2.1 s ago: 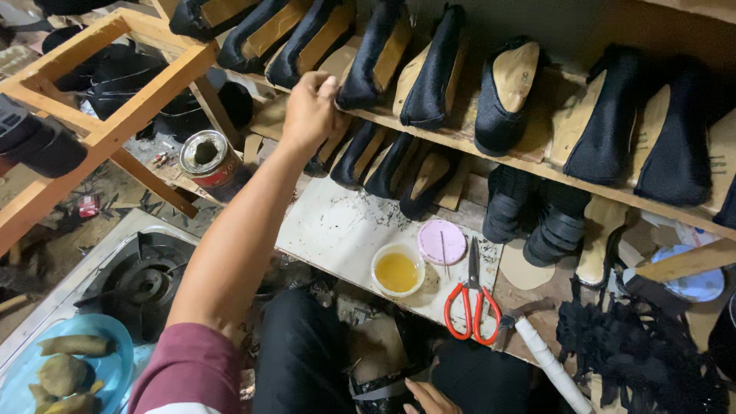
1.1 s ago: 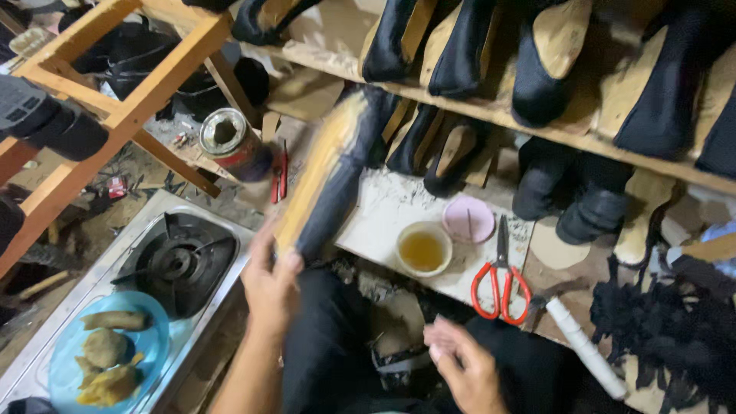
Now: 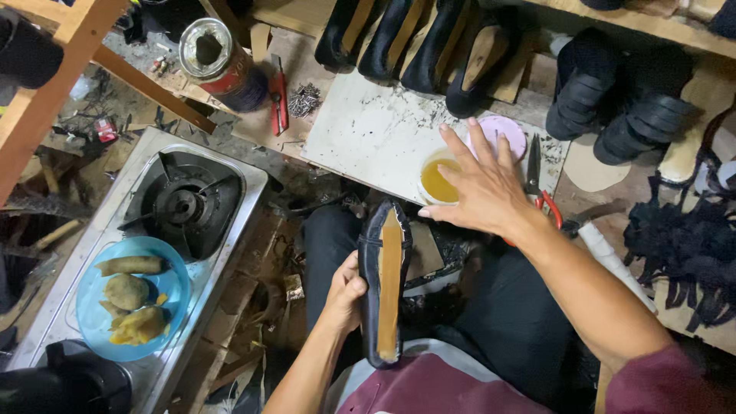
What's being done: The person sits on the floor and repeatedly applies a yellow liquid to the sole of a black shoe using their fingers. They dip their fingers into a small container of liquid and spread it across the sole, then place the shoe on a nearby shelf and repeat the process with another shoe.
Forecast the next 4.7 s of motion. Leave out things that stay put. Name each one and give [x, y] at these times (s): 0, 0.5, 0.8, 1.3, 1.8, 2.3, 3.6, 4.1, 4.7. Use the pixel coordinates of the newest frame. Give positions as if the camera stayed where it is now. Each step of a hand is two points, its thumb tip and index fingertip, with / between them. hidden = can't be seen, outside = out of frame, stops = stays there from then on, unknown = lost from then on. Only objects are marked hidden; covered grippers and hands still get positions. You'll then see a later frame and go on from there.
black shoe with tan sole on a wooden last: [385, 284] [397, 292] [404, 301] [410, 301] [386, 287] [393, 287] [409, 297] [391, 284] [380, 271]
left hand: [361, 283]/[380, 250] [373, 320]/[387, 261] [385, 331]/[399, 267] [392, 318]/[403, 266] [361, 286]/[374, 251] [375, 301]/[377, 257] [396, 307]/[400, 262] [359, 266]/[387, 256] [351, 279]/[370, 243]
right hand: [428, 219]/[445, 176] [451, 239]/[448, 230] [437, 260]/[416, 234] [430, 251]/[420, 231] [436, 203]/[438, 165] [425, 187]/[441, 149] [427, 254]/[414, 235] [425, 238]/[420, 217] [438, 192]/[448, 182]

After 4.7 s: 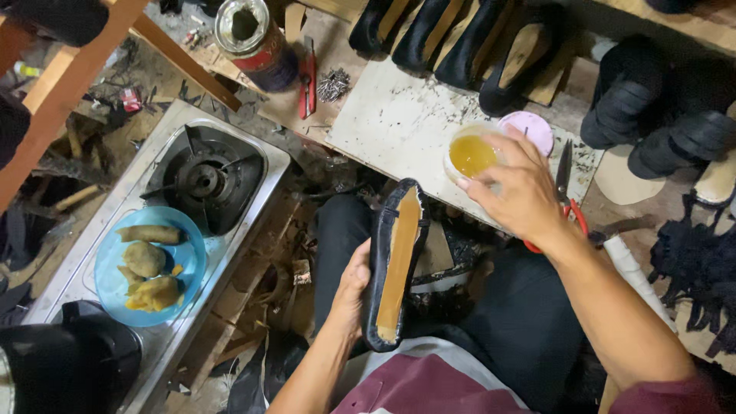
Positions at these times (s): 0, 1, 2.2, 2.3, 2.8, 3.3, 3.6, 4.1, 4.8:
black shoe with tan sole on a wooden last: [394, 265] [430, 277] [418, 268] [411, 263] [402, 250] [423, 251] [423, 247] [409, 241] [412, 234]
left hand: [365, 269]/[386, 235] [405, 284]/[424, 242] [396, 266]/[406, 235] [389, 263]/[399, 232] [376, 254]/[388, 221] [399, 255]/[409, 221] [399, 252]/[408, 218] [382, 239]/[396, 213] [381, 229]/[400, 208]
right hand: [461, 191]/[472, 181] [452, 269]/[438, 250] [449, 268]/[446, 250] [461, 220]/[463, 199] [460, 176]/[480, 173] [433, 278]/[415, 256] [430, 287]/[417, 268] [439, 261]/[440, 240] [453, 259]/[451, 249]

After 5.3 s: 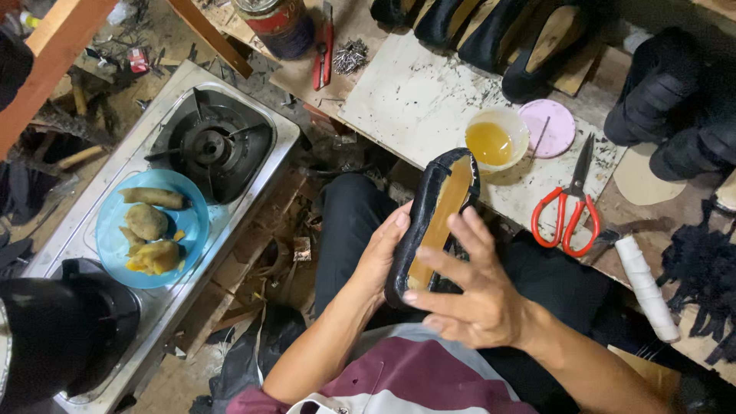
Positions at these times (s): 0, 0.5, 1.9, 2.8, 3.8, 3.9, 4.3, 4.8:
black shoe with tan sole on a wooden last: [435, 227] [412, 207] [397, 255] [407, 268] [407, 267] [407, 264] [405, 259] [405, 259]
left hand: [405, 215]/[430, 199] [378, 221]/[399, 185] [372, 243]/[399, 208] [385, 256]/[414, 221] [390, 253]/[415, 219] [388, 250]/[412, 216] [383, 245]/[406, 212] [384, 245]/[406, 212]
right hand: [424, 317]/[409, 294] [440, 315]/[450, 266] [480, 191]/[486, 185] [461, 214]/[458, 194] [451, 223]/[451, 204] [455, 218]/[457, 199] [465, 197]/[477, 170] [464, 197]/[475, 169]

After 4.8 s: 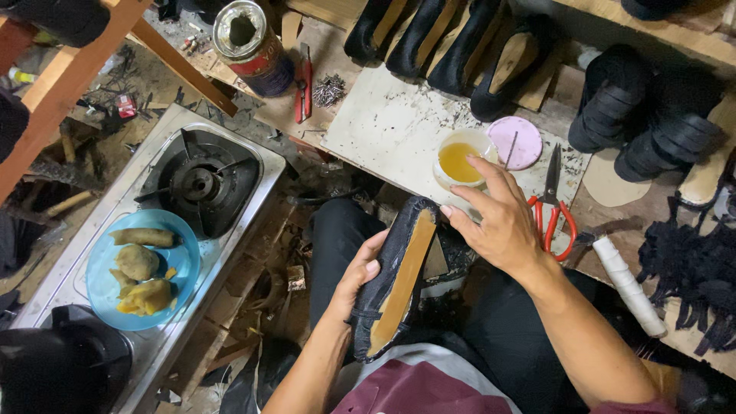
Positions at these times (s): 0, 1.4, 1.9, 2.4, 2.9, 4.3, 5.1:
black shoe with tan sole on a wooden last: [397, 277] [391, 276] [384, 280] [399, 277] [411, 280] [399, 250] [402, 292]
left hand: [375, 265]/[394, 232] [366, 259]/[392, 229] [358, 262]/[388, 231] [375, 260]/[398, 229] [389, 265]/[410, 234] [386, 268]/[360, 203] [348, 279]/[399, 264]
right hand: [447, 212]/[454, 185] [464, 185]/[477, 160] [443, 200]/[465, 165] [471, 179]/[482, 187] [435, 247]/[434, 211] [440, 299]/[443, 236] [462, 242]/[457, 190]

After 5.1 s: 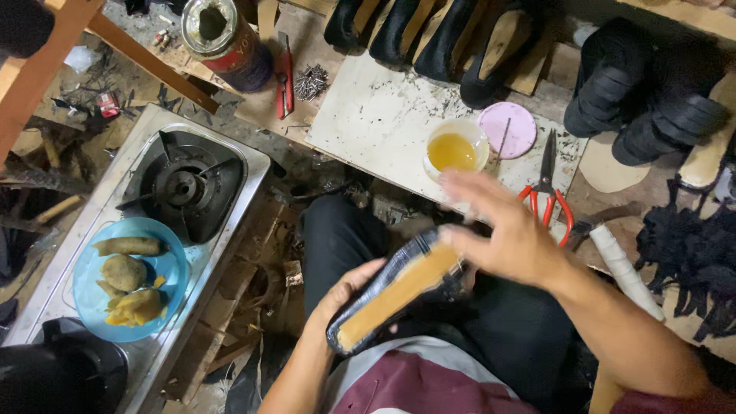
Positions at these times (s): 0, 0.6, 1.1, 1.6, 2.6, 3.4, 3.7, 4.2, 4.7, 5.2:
black shoe with tan sole on a wooden last: [397, 290] [394, 245] [402, 227] [412, 233] [358, 286] [388, 276] [391, 280] [375, 267] [369, 269] [392, 268]
left hand: [340, 280]/[393, 261] [350, 268]/[381, 226] [358, 243]/[386, 213] [372, 246]/[397, 220] [320, 245]/[393, 238] [371, 275]/[386, 228] [369, 271]/[390, 225] [352, 246]/[368, 216] [345, 248]/[362, 218] [365, 251]/[386, 214]
right hand: [455, 237]/[448, 185] [457, 169]/[472, 168] [439, 288]/[427, 263] [402, 344]/[383, 317] [440, 282]/[450, 228] [423, 235]/[418, 207] [423, 244]/[413, 222] [438, 190]/[451, 159] [444, 172]/[457, 171] [420, 272]/[410, 233]

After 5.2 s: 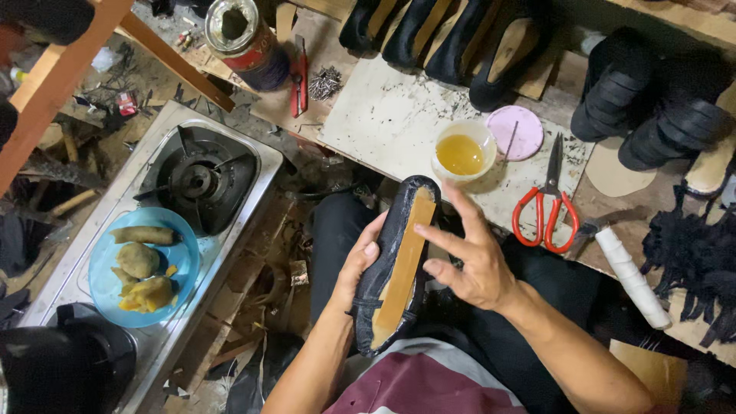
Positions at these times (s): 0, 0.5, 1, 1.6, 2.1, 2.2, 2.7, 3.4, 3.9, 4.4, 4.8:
left hand: [372, 245]/[394, 211] [373, 250]/[393, 216] [377, 247]/[397, 216] [382, 248]/[399, 223] [386, 245]/[401, 222] [385, 245]/[400, 222] [385, 244]/[400, 221] [380, 251]/[398, 224] [380, 252]/[397, 225] [384, 252]/[399, 228] [387, 250]/[401, 229]
right hand: [425, 267]/[417, 228] [418, 273]/[409, 242] [437, 247]/[435, 224] [448, 223]/[454, 202] [456, 215]/[462, 186] [455, 216]/[462, 188] [467, 196]/[478, 169] [446, 190]/[466, 156] [451, 188]/[466, 159] stops

